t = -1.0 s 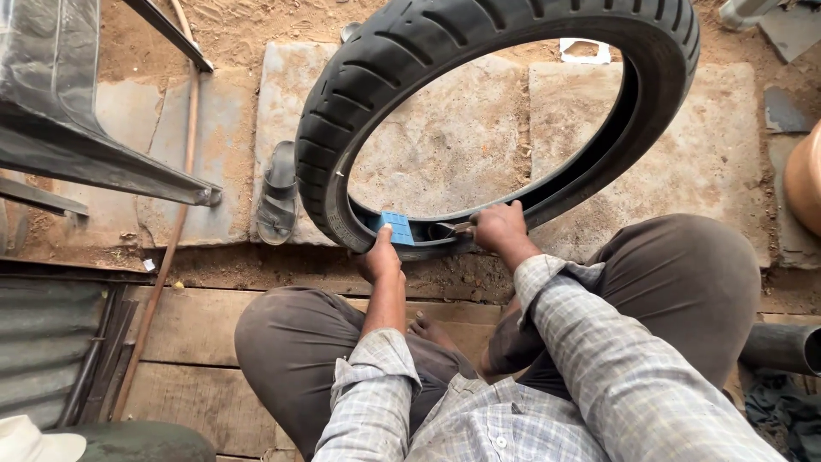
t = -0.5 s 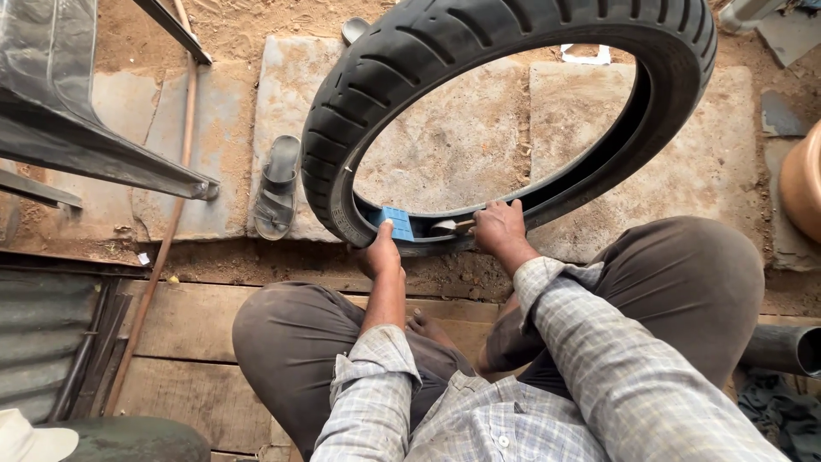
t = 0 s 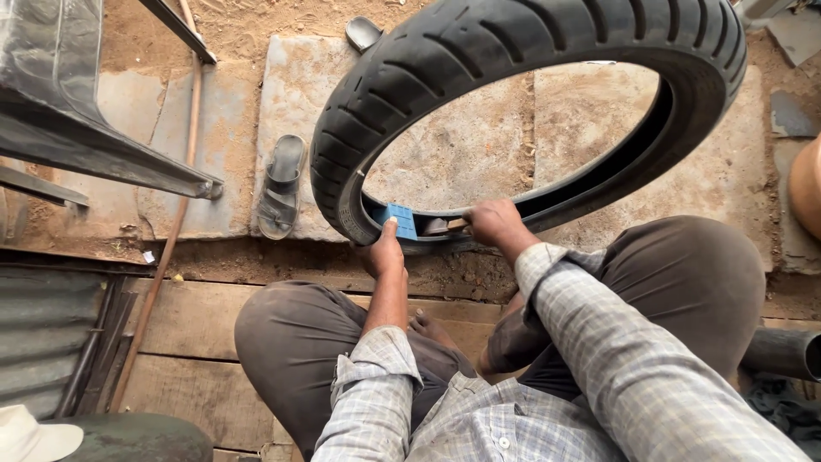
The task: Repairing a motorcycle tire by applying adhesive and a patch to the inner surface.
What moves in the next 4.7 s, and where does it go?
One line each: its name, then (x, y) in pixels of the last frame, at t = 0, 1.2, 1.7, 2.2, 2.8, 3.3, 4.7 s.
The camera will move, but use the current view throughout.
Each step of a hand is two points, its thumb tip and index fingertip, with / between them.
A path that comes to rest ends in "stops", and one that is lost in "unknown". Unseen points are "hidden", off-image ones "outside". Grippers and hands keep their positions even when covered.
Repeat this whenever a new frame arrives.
black motorcycle tire: (523, 109) (538, 92) (531, 101) (543, 98) (533, 94) (544, 114) (547, 117)
blue ribbed block: (400, 222) (402, 212) (399, 217) (403, 214) (407, 202) (407, 202) (404, 217)
left hand: (393, 220)/(361, 231) (393, 212)/(357, 228) (392, 214)/(364, 227) (396, 212)/(358, 223) (400, 200)/(367, 211) (400, 198)/(371, 202) (397, 215)/(363, 225)

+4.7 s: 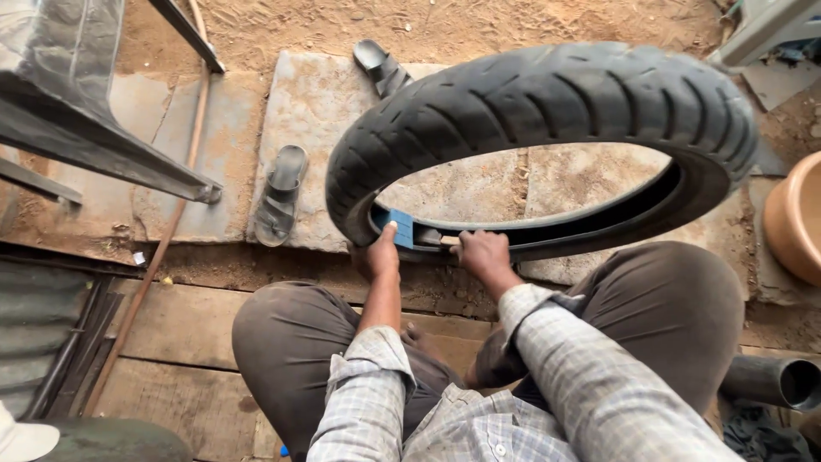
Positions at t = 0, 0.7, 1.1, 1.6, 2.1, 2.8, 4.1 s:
black motorcycle tire: (538, 144) (538, 152) (532, 142) (541, 145) (539, 148) (535, 156) (537, 173)
wooden-handled metal tool: (445, 240) (450, 244) (449, 245) (442, 247) (438, 251) (477, 251) (501, 253)
left hand: (394, 225)/(360, 234) (391, 229)/(356, 236) (392, 229)/(357, 239) (393, 233)/(356, 242) (391, 236)/(355, 244) (390, 238)/(355, 246) (375, 248)/(347, 237)
right hand: (451, 247)/(468, 245) (455, 253)/(469, 253) (455, 254)/(469, 250) (446, 256)/(463, 254) (441, 258)/(460, 256) (484, 252)/(501, 254) (388, 242)/(406, 249)

